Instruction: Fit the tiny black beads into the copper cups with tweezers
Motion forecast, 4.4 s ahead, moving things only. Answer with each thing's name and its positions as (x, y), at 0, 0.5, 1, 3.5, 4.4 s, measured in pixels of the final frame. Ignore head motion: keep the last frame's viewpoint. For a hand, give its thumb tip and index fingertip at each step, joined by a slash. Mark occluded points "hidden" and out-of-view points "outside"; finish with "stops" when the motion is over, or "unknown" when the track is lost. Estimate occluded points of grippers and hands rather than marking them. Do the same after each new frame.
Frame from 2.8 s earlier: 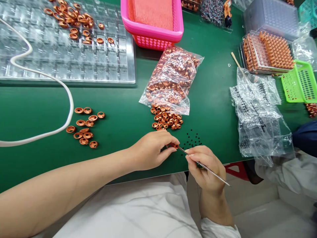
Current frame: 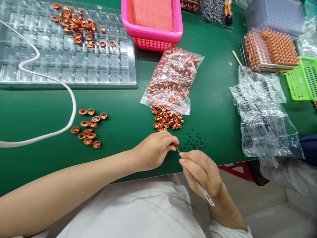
metal tweezers: (195, 178) (203, 166) (205, 165) (194, 187) (197, 180)
small copper cup: (175, 145) (176, 146) (177, 148) (180, 165) (183, 160)
left hand: (174, 144)/(177, 149) (174, 145)/(178, 148) (175, 147)/(179, 150) (180, 165)/(185, 169) (181, 161)/(185, 162)
right hand: (187, 166)/(179, 164) (189, 160)/(189, 160) (190, 160)/(191, 160) (184, 179)/(176, 174) (189, 169)/(181, 166)

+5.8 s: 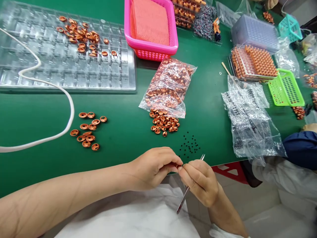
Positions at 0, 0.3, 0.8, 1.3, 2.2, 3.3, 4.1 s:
metal tweezers: (190, 185) (190, 187) (188, 177) (215, 177) (206, 168) (226, 158) (209, 147)
small copper cup: (177, 166) (178, 168) (177, 163) (179, 163) (126, 142) stops
small copper cup: hidden hidden hidden hidden hidden (154, 130) (171, 143)
left hand: (177, 165)/(182, 170) (176, 167)/(182, 172) (176, 164)/(180, 167) (181, 168)/(182, 163) (124, 138)/(128, 137) (155, 133)/(154, 131) (171, 142)/(174, 143)
right hand: (189, 180)/(177, 173) (185, 178)/(177, 173) (180, 170)/(174, 167) (195, 163)/(198, 164) (193, 161)/(195, 162) (231, 159)/(216, 151) (200, 143)/(201, 140)

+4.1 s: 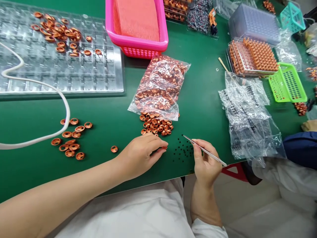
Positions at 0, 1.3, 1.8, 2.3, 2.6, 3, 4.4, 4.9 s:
metal tweezers: (205, 151) (194, 172) (193, 173) (193, 174) (191, 176) (190, 175) (199, 178) (193, 180)
small copper cup: (163, 148) (163, 153) (163, 155) (164, 154) (163, 155) (163, 156) (167, 159) (165, 157)
left hand: (163, 147)/(167, 147) (164, 154)/(168, 155) (165, 155)/(168, 155) (165, 153)/(169, 154) (164, 153)/(166, 155) (164, 154)/(166, 158) (167, 159)/(171, 158) (164, 156)/(169, 160)
right hand: (195, 147)/(196, 143) (182, 166)/(182, 166) (181, 168)/(180, 166) (180, 168)/(179, 166) (179, 169)/(176, 167) (178, 169)/(174, 166) (184, 171)/(183, 170) (181, 173)/(179, 172)

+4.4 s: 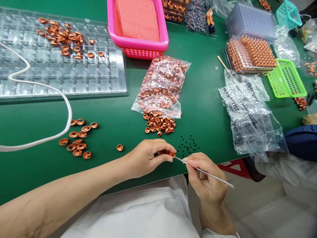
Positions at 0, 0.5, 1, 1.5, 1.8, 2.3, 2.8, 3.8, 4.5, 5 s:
metal tweezers: (204, 172) (198, 175) (208, 173) (202, 167) (206, 167) (218, 147) (216, 147) stops
small copper cup: (172, 155) (170, 153) hidden hidden hidden (107, 139) stops
small copper cup: hidden hidden hidden hidden (145, 131) (176, 148) (172, 144) stops
left hand: (171, 155)/(175, 155) (168, 153)/(173, 156) (146, 148)/(152, 148) (145, 135)/(143, 128) (146, 133)/(145, 131) (174, 149)/(180, 146) (174, 146)/(179, 143) (173, 144)/(178, 139) stops
right hand: (189, 166)/(188, 165) (186, 169)/(184, 167) (191, 167)/(192, 167) (189, 163)/(189, 162) (194, 162)/(195, 161) (208, 143)/(207, 141) (206, 143)/(206, 142) (205, 143)/(205, 141) stops

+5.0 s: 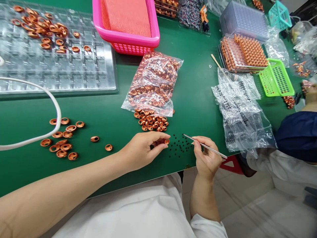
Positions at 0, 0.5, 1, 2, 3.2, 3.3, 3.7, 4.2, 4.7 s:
metal tweezers: (205, 146) (208, 150) (197, 166) (206, 159) (210, 158) (210, 158) (209, 157) (206, 157) (205, 156)
small copper cup: (166, 141) (167, 143) (167, 145) (168, 144) (168, 145) (167, 144) (171, 149) (168, 147) (168, 147)
left hand: (166, 144)/(170, 140) (167, 146)/(169, 143) (167, 149)/(168, 147) (172, 151)/(171, 143) (173, 148)/(174, 145) (173, 149)/(175, 145) (174, 153)/(172, 146) (171, 152)/(168, 149) (171, 152)/(168, 149)
right hand: (196, 142)/(196, 141) (198, 144)/(198, 144) (184, 158)/(185, 159) (197, 153)/(202, 155) (201, 151)/(205, 153) (201, 151)/(205, 153) (202, 151)/(205, 153) (198, 151)/(202, 153) (196, 151)/(200, 153)

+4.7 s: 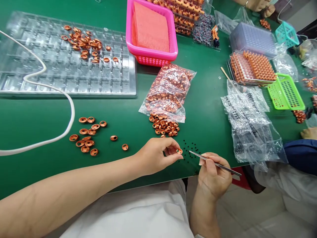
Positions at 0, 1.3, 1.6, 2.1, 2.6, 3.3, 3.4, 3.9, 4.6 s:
metal tweezers: (215, 163) (204, 175) (203, 176) (202, 174) (202, 175) (205, 178) (205, 179) (206, 182) (207, 182)
left hand: (182, 156)/(179, 154) (178, 152)/(179, 152) (177, 153)/(178, 152) (177, 153)/(179, 153) (178, 153)/(178, 153) (179, 153)/(179, 154) (180, 154)/(179, 154) (182, 156)/(180, 155) (181, 157)/(180, 155)
right hand: (207, 157)/(210, 160) (191, 166)/(193, 165) (190, 166)/(191, 165) (189, 164)/(189, 164) (189, 165)/(189, 165) (191, 167)/(191, 167) (191, 167)/(190, 167) (192, 170)/(191, 170) (193, 169)/(194, 170)

